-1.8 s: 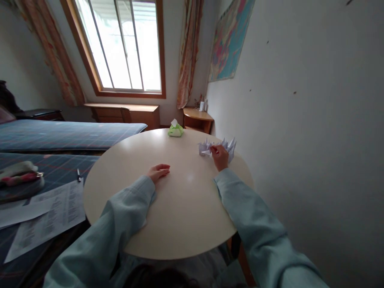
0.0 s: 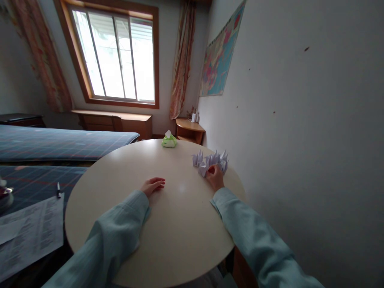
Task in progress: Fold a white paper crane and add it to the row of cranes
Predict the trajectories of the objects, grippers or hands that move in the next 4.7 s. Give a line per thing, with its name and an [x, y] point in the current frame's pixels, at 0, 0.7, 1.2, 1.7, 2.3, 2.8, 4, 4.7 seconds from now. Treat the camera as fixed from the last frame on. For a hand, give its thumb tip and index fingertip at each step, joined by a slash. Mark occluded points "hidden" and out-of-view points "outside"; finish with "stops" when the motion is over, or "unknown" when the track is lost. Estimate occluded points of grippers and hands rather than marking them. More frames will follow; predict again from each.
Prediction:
white origami paper: [223, 166] [224, 166] [207, 168] [168, 179] [161, 178] [162, 175] [175, 177] [170, 180]
left hand: [166, 182]/[165, 181] [166, 182]/[165, 181] [166, 181]/[166, 180] [165, 179]/[165, 178] [164, 173]/[161, 176] [161, 170]/[161, 170] [175, 181]/[172, 179] [164, 171]/[168, 170]
right hand: [207, 170]/[209, 169] [224, 169]/[224, 165] [208, 174]/[208, 164] [174, 182]/[170, 174] [166, 183]/[162, 179] [168, 180]/[163, 177] [176, 171]/[177, 173] [173, 174]/[172, 175]

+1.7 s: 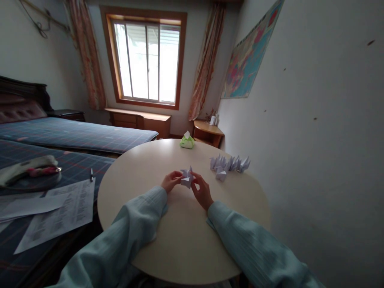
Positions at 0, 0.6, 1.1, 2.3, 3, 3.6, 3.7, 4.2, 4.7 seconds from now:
white origami paper: [187, 178] [181, 176] [181, 173] [195, 176] [190, 179] [196, 182] [193, 182] [191, 184] [188, 183]
left hand: [185, 177]/[183, 176] [184, 171]/[180, 174] [181, 167]/[180, 168] [194, 181]/[190, 178] [184, 169]/[188, 169] [192, 177]/[194, 185] [190, 177]/[192, 182] [190, 179]/[190, 175] [189, 183]/[188, 177]
right hand: [193, 182]/[190, 173] [185, 181]/[181, 176] [187, 179]/[183, 175] [196, 171]/[196, 173] [193, 173]/[192, 174] [195, 172]/[195, 170] [193, 174]/[194, 169] [189, 177]/[192, 177] [186, 181]/[188, 182]

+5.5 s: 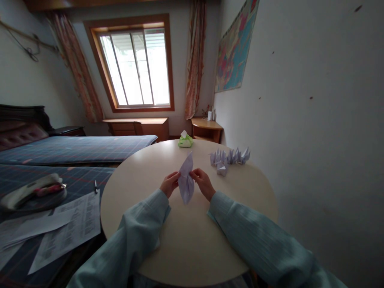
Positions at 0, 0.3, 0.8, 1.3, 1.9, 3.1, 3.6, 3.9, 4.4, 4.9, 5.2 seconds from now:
right hand: [190, 172]/[192, 176] [189, 175]/[190, 174] [191, 173]/[193, 171] [193, 173]/[193, 174] [194, 173]/[192, 173] [187, 178]/[189, 170] [188, 178]/[189, 169] [188, 179]/[189, 171] [191, 174]/[191, 171] [190, 176]/[192, 170] [187, 180]/[191, 171]

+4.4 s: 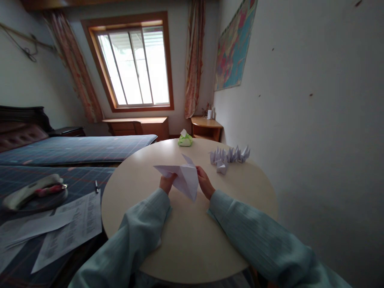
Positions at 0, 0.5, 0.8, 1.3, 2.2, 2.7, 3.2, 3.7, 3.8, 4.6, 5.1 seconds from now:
white origami paper: [184, 178] [186, 178] [185, 179] [182, 181] [182, 181] [187, 176] [186, 175] [186, 175] [186, 175] [183, 168] [182, 168]
left hand: [176, 173]/[175, 172] [178, 171]/[167, 156] [178, 175]/[180, 164] [176, 177]/[174, 169] [173, 176]/[174, 169] [175, 175]/[178, 172] [181, 175]/[184, 167] [181, 176]/[186, 169] [182, 177]/[186, 169] [178, 172]/[179, 163] [171, 166]/[175, 163]
right hand: [191, 173]/[191, 170] [190, 175]/[192, 169] [187, 178]/[191, 170] [186, 179]/[190, 171] [189, 176]/[195, 174] [197, 170]/[194, 168] [187, 178]/[191, 167] [186, 177]/[193, 163] [186, 177]/[191, 165] [190, 175]/[191, 160] [190, 174]/[190, 161]

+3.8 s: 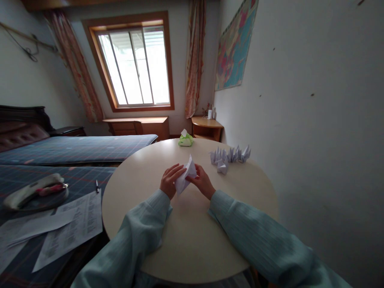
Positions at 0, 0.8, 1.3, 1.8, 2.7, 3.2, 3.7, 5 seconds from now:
white origami paper: [186, 175] [184, 168] [182, 168] [181, 167] [186, 179] [186, 178] [186, 178] [184, 171]
left hand: [182, 177]/[186, 169] [179, 172]/[180, 163] [171, 166]/[175, 163] [168, 165]/[173, 163] [180, 175]/[181, 166] [181, 175]/[176, 162] [177, 172]/[175, 164] [171, 171]/[170, 169]
right hand: [187, 177]/[191, 165] [190, 175]/[192, 159] [190, 174]/[190, 161] [193, 171]/[195, 160] [196, 173]/[191, 175] [196, 173]/[190, 173] [197, 169]/[196, 168] [199, 173]/[194, 173]

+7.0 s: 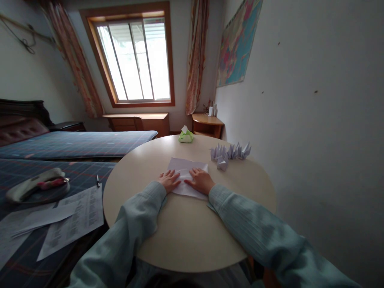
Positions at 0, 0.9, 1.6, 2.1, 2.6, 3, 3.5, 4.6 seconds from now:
white paper crane: [222, 165] [222, 165] [219, 165] [201, 167] [200, 166] [196, 172] [189, 173] [190, 189]
white origami paper: [187, 177] [160, 170] [143, 164] stops
left hand: [182, 183]/[180, 174] [164, 175]/[156, 167] [158, 169]/[151, 166] [165, 164]/[165, 159] [194, 175]/[197, 173] [191, 170]/[193, 167] [190, 171]/[186, 175] [184, 167]/[181, 170]
right hand: [185, 182]/[189, 174] [200, 168]/[197, 160] [223, 156]/[219, 159] [205, 160]/[201, 161] [206, 159]/[198, 159] [198, 168]/[199, 153] [193, 173]/[195, 160] [191, 186]/[191, 181]

